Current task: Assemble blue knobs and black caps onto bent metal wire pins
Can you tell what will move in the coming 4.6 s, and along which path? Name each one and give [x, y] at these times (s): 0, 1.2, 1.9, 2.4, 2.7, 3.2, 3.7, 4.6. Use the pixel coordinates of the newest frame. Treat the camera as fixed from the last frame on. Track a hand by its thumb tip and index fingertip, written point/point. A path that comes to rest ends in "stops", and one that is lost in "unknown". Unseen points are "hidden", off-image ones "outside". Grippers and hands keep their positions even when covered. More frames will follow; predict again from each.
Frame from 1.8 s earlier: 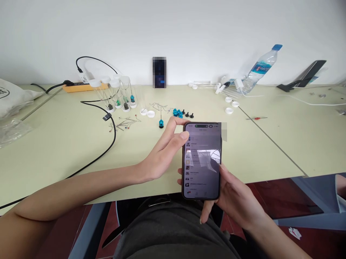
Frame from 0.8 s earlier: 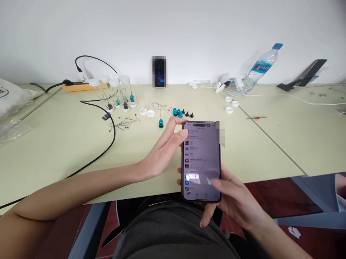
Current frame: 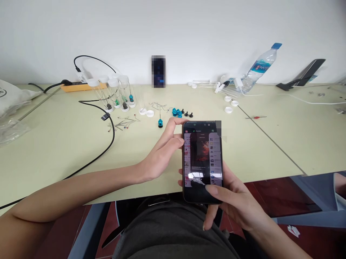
black smartphone: [203, 161] [202, 161] [202, 162] [214, 153] [212, 153] [208, 156] [202, 161] [201, 161]
left hand: [185, 136]/[190, 125] [183, 132]/[186, 128] [186, 128]/[190, 127] [209, 179]/[200, 120] [212, 186]/[199, 121] [202, 155]/[198, 116] [190, 129]/[198, 126] [188, 130]/[195, 116]
right hand: [207, 184]/[202, 148] [216, 200]/[200, 151] [219, 201]/[202, 151] [228, 194]/[217, 145] [225, 192]/[214, 145] [224, 193]/[211, 146] [218, 197]/[203, 150] [220, 201]/[202, 150]

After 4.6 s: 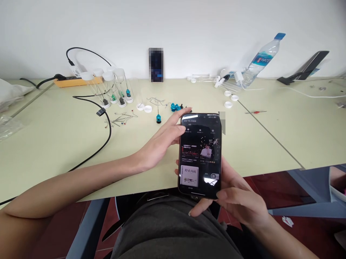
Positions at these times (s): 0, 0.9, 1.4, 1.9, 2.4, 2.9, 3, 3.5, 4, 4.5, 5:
left hand: [186, 124]/[193, 110] [189, 130]/[195, 109] [190, 128]/[196, 110] [189, 129]/[196, 108] [191, 131]/[196, 108] [191, 130]/[198, 110] [191, 131]/[197, 109] [192, 129]/[197, 109] [195, 133]/[201, 107] [189, 133]/[201, 109] [188, 121]/[200, 120]
right hand: [218, 196]/[201, 145] [206, 182]/[203, 143] [215, 191]/[204, 143] [216, 194]/[205, 144] [216, 194]/[203, 144] [215, 192]/[202, 144] [214, 192]/[202, 145] [214, 191]/[202, 144] [215, 194]/[203, 144] [214, 192]/[200, 148] [212, 192]/[199, 148]

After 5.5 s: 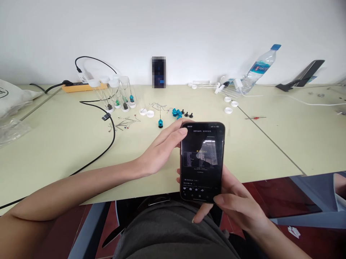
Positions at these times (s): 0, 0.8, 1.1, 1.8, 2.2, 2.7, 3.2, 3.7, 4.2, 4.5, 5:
left hand: [189, 126]/[201, 127] [195, 142]/[196, 112] [200, 156]/[200, 111] [202, 161]/[202, 112] [202, 160]/[201, 112] [195, 154]/[193, 112] [199, 157]/[194, 111] stops
right hand: [214, 198]/[201, 152] [220, 200]/[205, 152] [220, 198]/[204, 154] [219, 197]/[202, 155] [219, 197]/[202, 156] [220, 197]/[202, 154] [220, 199]/[206, 150] [220, 200]/[204, 151] [222, 200]/[205, 151] [217, 185]/[204, 150] [216, 184]/[204, 149]

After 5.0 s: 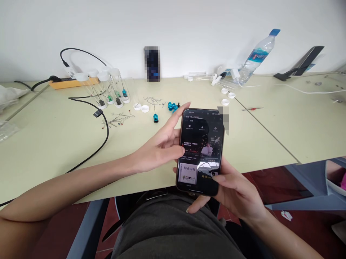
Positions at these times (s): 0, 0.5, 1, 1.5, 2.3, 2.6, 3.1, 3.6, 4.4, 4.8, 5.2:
left hand: [193, 151]/[188, 103] [193, 150]/[189, 103] [194, 151]/[190, 103] [194, 152]/[190, 102] [195, 153]/[192, 102] [196, 154]/[192, 103] [182, 121]/[193, 120] [183, 124]/[192, 110] [193, 145]/[186, 102] [194, 149]/[190, 100] [197, 151]/[190, 100]
right hand: [212, 177]/[199, 142] [218, 194]/[199, 144] [205, 181]/[198, 142] [212, 188]/[198, 144] [213, 189]/[198, 144] [213, 191]/[198, 146] [209, 190]/[193, 149] [213, 190]/[198, 144] [215, 181]/[199, 142] [218, 191]/[197, 150] [218, 193]/[197, 151]

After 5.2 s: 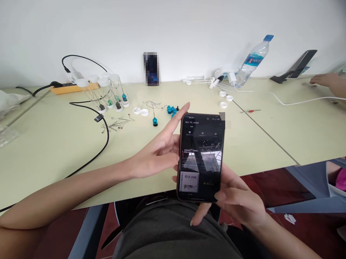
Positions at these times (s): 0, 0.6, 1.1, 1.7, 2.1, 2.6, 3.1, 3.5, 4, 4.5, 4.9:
black smartphone: [201, 157] [201, 157] [200, 158] [194, 161] stops
left hand: [195, 156]/[187, 106] [199, 158]/[190, 106] [198, 156]/[189, 107] [191, 143]/[190, 117] [183, 141]/[190, 115] [184, 140]/[191, 115] [183, 139]/[192, 119] [183, 139]/[192, 119] [184, 138]/[192, 118] [184, 136]/[192, 121] [182, 133]/[192, 121]
right hand: [216, 196]/[195, 155] [215, 201]/[195, 150] [217, 203]/[195, 148] [212, 206]/[191, 151] [213, 203]/[192, 152] [215, 206]/[191, 157] [211, 202]/[191, 158] [197, 194]/[193, 147] [210, 200]/[194, 148] stops

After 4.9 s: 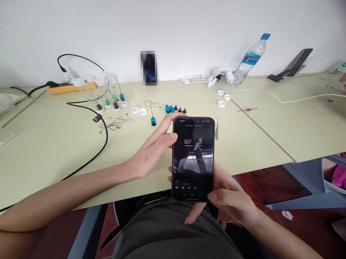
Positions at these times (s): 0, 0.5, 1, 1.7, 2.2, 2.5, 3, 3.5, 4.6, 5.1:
left hand: [180, 132]/[190, 120] [179, 126]/[189, 127] [194, 160]/[184, 108] [196, 153]/[191, 115] [195, 159]/[185, 108] [198, 168]/[182, 107] [193, 153]/[184, 106] [195, 155]/[186, 105] [192, 153]/[186, 107] [182, 135]/[189, 115]

